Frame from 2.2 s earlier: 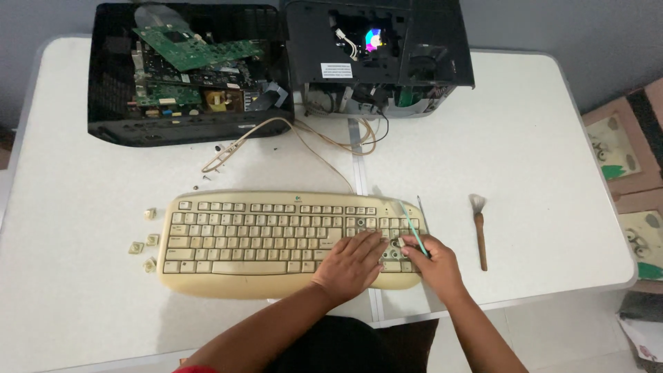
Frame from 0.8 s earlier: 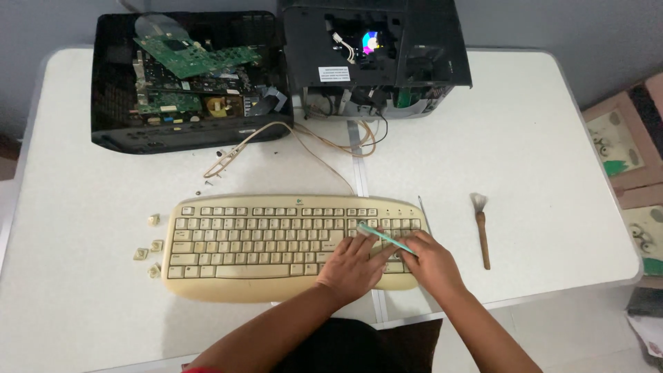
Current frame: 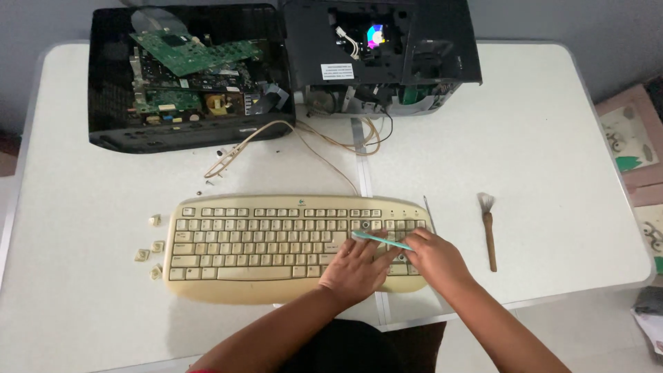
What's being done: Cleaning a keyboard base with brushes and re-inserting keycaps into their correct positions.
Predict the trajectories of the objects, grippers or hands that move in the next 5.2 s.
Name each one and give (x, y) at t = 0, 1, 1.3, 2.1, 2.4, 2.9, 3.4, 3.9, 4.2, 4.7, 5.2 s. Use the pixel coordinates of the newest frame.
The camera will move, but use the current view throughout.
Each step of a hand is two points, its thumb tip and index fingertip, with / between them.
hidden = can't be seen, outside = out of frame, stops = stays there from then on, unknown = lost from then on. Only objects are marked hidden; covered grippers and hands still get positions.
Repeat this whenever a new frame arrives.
teal toothbrush: (392, 242) (409, 244) (406, 245) (413, 238) (409, 241) (454, 230) stops
red-handled screwdriver: (432, 224) (432, 224) (432, 224) (432, 224) (432, 224) (432, 224) (450, 237) (478, 287) (470, 284) (456, 290) (476, 276)
right hand: (407, 253)/(408, 246) (408, 249)/(410, 246) (406, 248)/(408, 247) (406, 249)/(410, 249) (400, 255)/(409, 248) (458, 254)/(461, 230) (457, 257)/(451, 238) (468, 290)/(456, 277) (460, 287)/(445, 271) (452, 297)/(438, 276) (468, 281)/(455, 266)

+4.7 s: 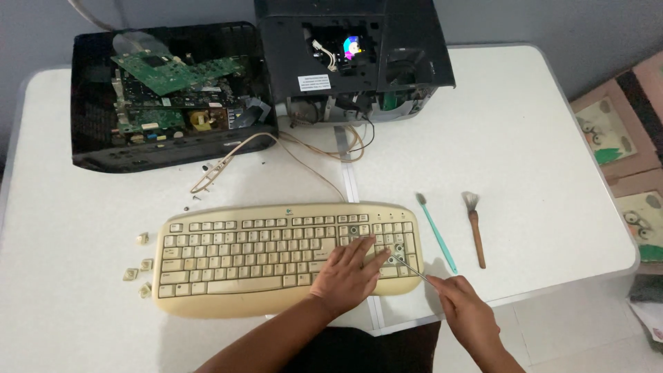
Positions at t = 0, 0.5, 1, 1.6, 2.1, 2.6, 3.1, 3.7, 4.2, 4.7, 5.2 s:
red-handled screwdriver: (443, 288) (463, 273) (463, 269) (464, 268) (451, 278) (469, 298) (482, 270) (477, 241) (469, 252) (467, 254) (468, 262)
right hand: (443, 296)/(428, 276) (458, 279)/(444, 265) (456, 280)/(440, 265) (462, 269)/(451, 259) (439, 275)/(433, 263) (455, 281)/(439, 265) (466, 266)/(439, 253) (462, 253)/(449, 261) (462, 267)/(446, 267) (448, 265)/(435, 263) (458, 269)/(443, 262)

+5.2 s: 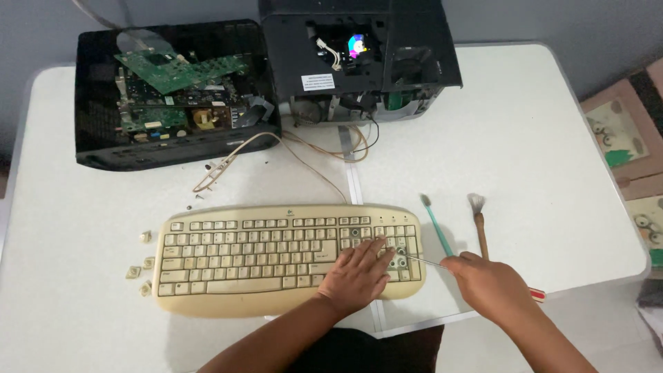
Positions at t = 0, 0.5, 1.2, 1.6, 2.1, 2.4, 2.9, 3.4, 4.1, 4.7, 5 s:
red-handled screwdriver: (471, 275) (471, 266) (468, 268) (464, 269) (468, 271) (451, 297) (439, 300) (415, 309) (413, 277) (452, 273) (466, 294)
left hand: (388, 276)/(391, 249) (387, 276)/(391, 249) (388, 275)/(392, 248) (386, 275)/(394, 249) (387, 277)/(389, 245) (387, 273)/(387, 247) (386, 273)/(386, 248) (383, 273)/(390, 250) (352, 274)/(358, 259) (343, 275)/(346, 253) (380, 271)/(384, 242)
right hand: (461, 272)/(446, 265) (462, 269)/(444, 261) (453, 263)/(442, 260) (450, 271)/(441, 261) (452, 270)/(445, 268) (438, 295)/(423, 277) (432, 304)/(413, 279) (417, 321)/(407, 288) (404, 273)/(392, 249) (429, 262)/(431, 266) (445, 289)/(446, 291)

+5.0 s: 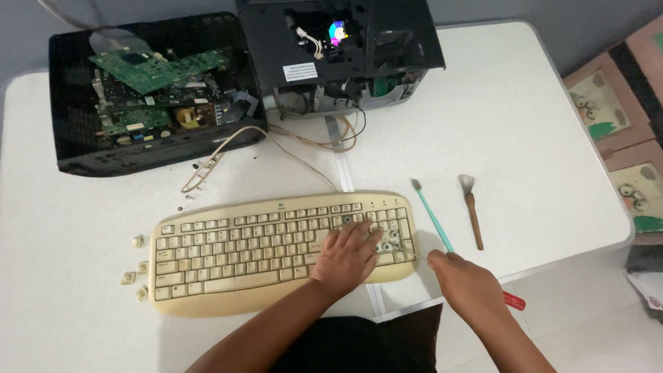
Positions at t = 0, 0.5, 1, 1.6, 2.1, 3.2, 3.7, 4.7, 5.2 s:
red-handled screwdriver: (461, 275) (434, 285) (456, 283) (415, 250) (406, 246) (408, 241) (410, 236) (407, 242) (413, 230)
left hand: (376, 259)/(378, 230) (380, 256)/(383, 229) (375, 256)/(387, 237) (379, 256)/(378, 243) (380, 258)/(382, 242) (380, 256)/(378, 234) stops
right hand: (440, 272)/(441, 273) (422, 277)/(417, 273) (436, 271)/(438, 281) (402, 249)/(399, 240) (395, 243)/(390, 237) (391, 240)/(387, 229) (389, 240)/(394, 231) (392, 241)/(390, 231) (397, 236)/(395, 229)

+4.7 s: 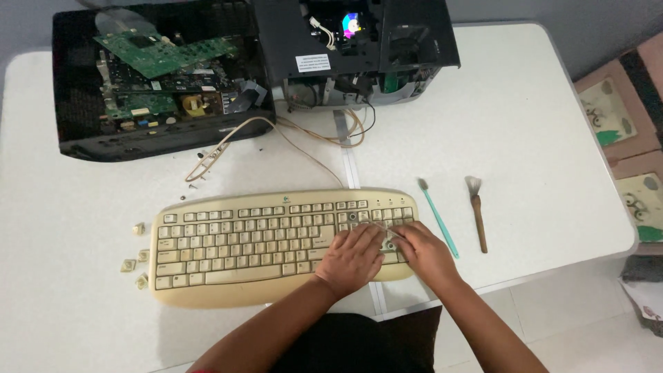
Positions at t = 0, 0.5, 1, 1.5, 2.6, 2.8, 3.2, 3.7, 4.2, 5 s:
red-handled screwdriver: (411, 242) (417, 231) (402, 247) (405, 249) (405, 254) (406, 252) (456, 256) (464, 251) (467, 253) (462, 234)
right hand: (396, 241)/(394, 231) (401, 235)/(399, 229) (395, 246)/(392, 232) (396, 248)/(392, 237) (403, 252)/(394, 239) (405, 254)/(395, 244) (440, 252)/(439, 253) (444, 251)/(448, 257) (459, 252)/(454, 261) (442, 235)/(450, 243)

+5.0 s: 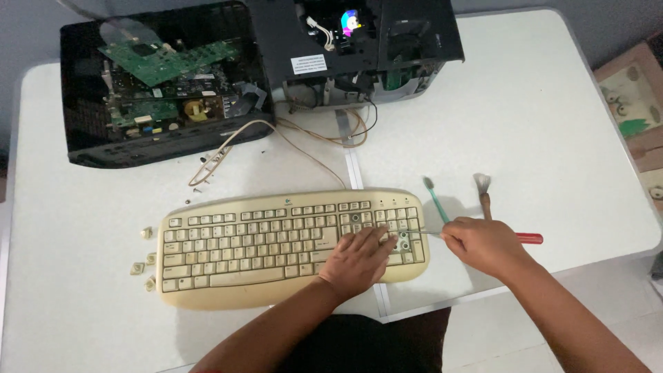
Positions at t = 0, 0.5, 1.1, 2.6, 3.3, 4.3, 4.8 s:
teal toothbrush: (443, 214) (443, 214) (443, 214) (443, 214) (443, 214) (443, 214) (437, 234)
red-handled screwdriver: (469, 235) (465, 237) (475, 238) (371, 296) (355, 293) (338, 312) (338, 312)
beige keycap: (146, 233) (146, 233) (146, 233) (146, 233) (158, 243) (359, 264) (342, 250)
left hand: (387, 257)/(393, 239) (387, 257)/(393, 240) (387, 257)/(395, 240) (177, 254)/(168, 237) (178, 239)/(165, 229) (356, 261)/(364, 257) (336, 257)/(340, 239)
right hand: (448, 237)/(457, 244) (448, 239)/(452, 245) (446, 240)/(455, 246) (365, 295)/(360, 289) (358, 297)/(340, 285) (428, 249)/(425, 230) (444, 253)/(439, 248)

